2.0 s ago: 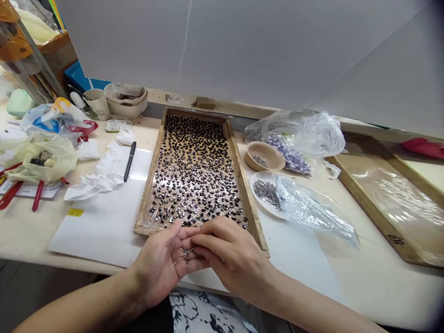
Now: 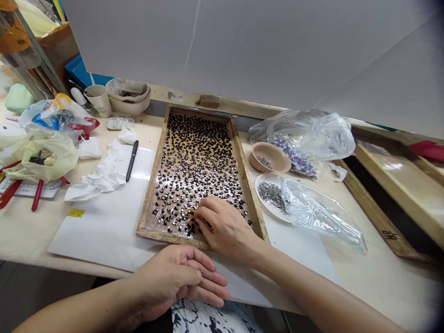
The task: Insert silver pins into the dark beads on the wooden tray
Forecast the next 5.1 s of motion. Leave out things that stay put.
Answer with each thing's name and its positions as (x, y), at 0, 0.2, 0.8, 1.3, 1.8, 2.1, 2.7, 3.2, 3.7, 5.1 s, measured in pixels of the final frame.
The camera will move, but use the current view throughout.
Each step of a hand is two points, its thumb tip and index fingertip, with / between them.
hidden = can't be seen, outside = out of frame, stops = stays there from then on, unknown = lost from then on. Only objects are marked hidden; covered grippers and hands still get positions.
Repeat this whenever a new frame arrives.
left hand: (208, 283)/(213, 269) (208, 281)/(213, 270) (186, 229)/(211, 241) (204, 247)/(217, 255) (214, 262)/(204, 267) (208, 258)/(202, 264) (189, 263)/(183, 269) (188, 259)/(182, 266) (200, 265)/(195, 276) (195, 267)/(194, 279)
right hand: (199, 216)/(198, 222) (198, 216)/(197, 222) (208, 252)/(192, 253) (209, 270)/(207, 280) (213, 260)/(211, 268) (208, 257)/(207, 264) (197, 225)/(194, 230) (194, 224)/(193, 232) (205, 264)/(196, 274) (196, 226)/(187, 231)

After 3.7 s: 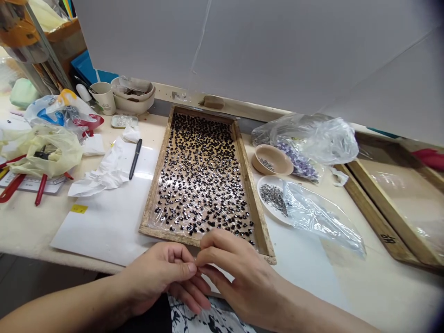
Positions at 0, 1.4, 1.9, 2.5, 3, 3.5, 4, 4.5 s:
handful of silver pins: hidden hidden hidden hidden (178, 279) (186, 251) (197, 278) hidden
left hand: (204, 263)/(198, 274) (198, 265)/(197, 277) (199, 264)/(197, 276) (198, 265)/(197, 277) (196, 259)/(198, 272) (180, 211)/(209, 227) (200, 235)/(224, 263) (231, 276)/(219, 279)
right hand: (208, 263)/(199, 272) (198, 226)/(189, 230) (203, 221)/(198, 227) (195, 222)/(189, 227) (202, 223)/(192, 224) (202, 240)/(188, 242) (207, 277)/(199, 275) (227, 272)/(220, 282)

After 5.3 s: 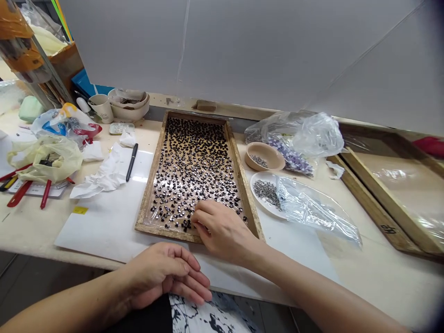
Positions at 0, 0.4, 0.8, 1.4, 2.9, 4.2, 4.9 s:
left hand: (198, 271)/(197, 269) (196, 272)/(197, 271) (194, 271)/(197, 270) (178, 220)/(202, 233) (200, 253)/(196, 262) (197, 251)/(194, 262) (167, 248)/(166, 257)
right hand: (197, 219)/(198, 228) (194, 218)/(196, 227) (193, 219)/(194, 225) (194, 253)/(183, 254) (204, 248)/(202, 259) (207, 253)/(202, 259) (193, 223)/(193, 234)

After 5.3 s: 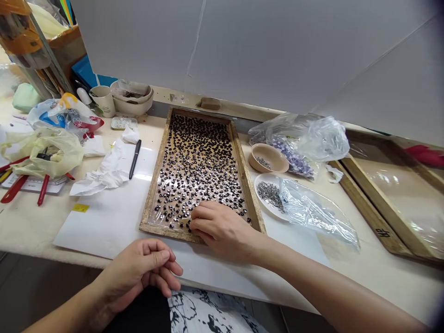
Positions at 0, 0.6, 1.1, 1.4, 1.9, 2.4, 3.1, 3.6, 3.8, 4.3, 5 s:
handful of silver pins: hidden hidden hidden hidden hidden hidden (194, 260) (211, 271) (207, 264) hidden hidden
left hand: (174, 252)/(172, 261) (175, 253)/(173, 262) (209, 268)/(205, 278) (218, 269)/(212, 279) (194, 277)/(199, 264) (197, 260)/(197, 264) (190, 218)/(220, 239) (209, 225)/(233, 248) (217, 233)/(232, 246) (239, 254)/(230, 254) (239, 264)/(226, 267)
right hand: (195, 226)/(198, 237) (196, 227)/(200, 238) (210, 257)/(200, 266) (215, 263)/(209, 271) (201, 223)/(201, 230) (200, 224)/(200, 232) (218, 249)/(203, 251) (221, 259)/(208, 264) (227, 253)/(221, 261) (234, 249)/(224, 254) (234, 260)/(230, 271)

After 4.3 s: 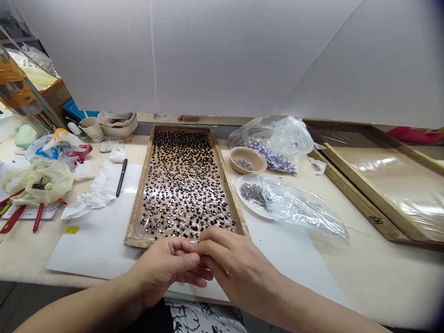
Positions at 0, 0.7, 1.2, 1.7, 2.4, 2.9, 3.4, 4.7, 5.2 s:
left hand: (205, 257)/(203, 259) (206, 268)/(201, 272) (191, 277)/(198, 272) (189, 272)/(194, 269) (192, 271)/(194, 276) (190, 261)/(194, 265) (191, 239)/(205, 238) (206, 256)/(203, 265) (180, 266)/(180, 266)
right hand: (204, 254)/(198, 260) (206, 265)/(202, 276) (193, 225)/(190, 232) (186, 222)/(186, 230) (181, 217)/(183, 224) (192, 221)/(184, 224) (196, 239)/(185, 240) (209, 257)/(204, 266) (187, 227)/(186, 234)

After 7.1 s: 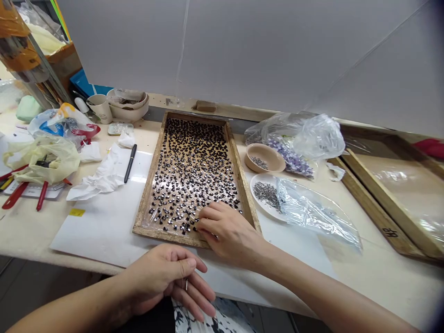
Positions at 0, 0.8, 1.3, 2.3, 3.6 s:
handful of silver pins: (186, 284) (185, 267) (192, 260) hidden (198, 257)
left hand: (199, 260)/(205, 272) (187, 236)/(203, 251) (186, 224)/(208, 241) (214, 272)/(210, 256) (205, 230)/(226, 242)
right hand: (201, 227)/(203, 237) (206, 226)/(202, 232) (202, 252)/(192, 256) (201, 216)/(201, 221) (218, 255)/(207, 258)

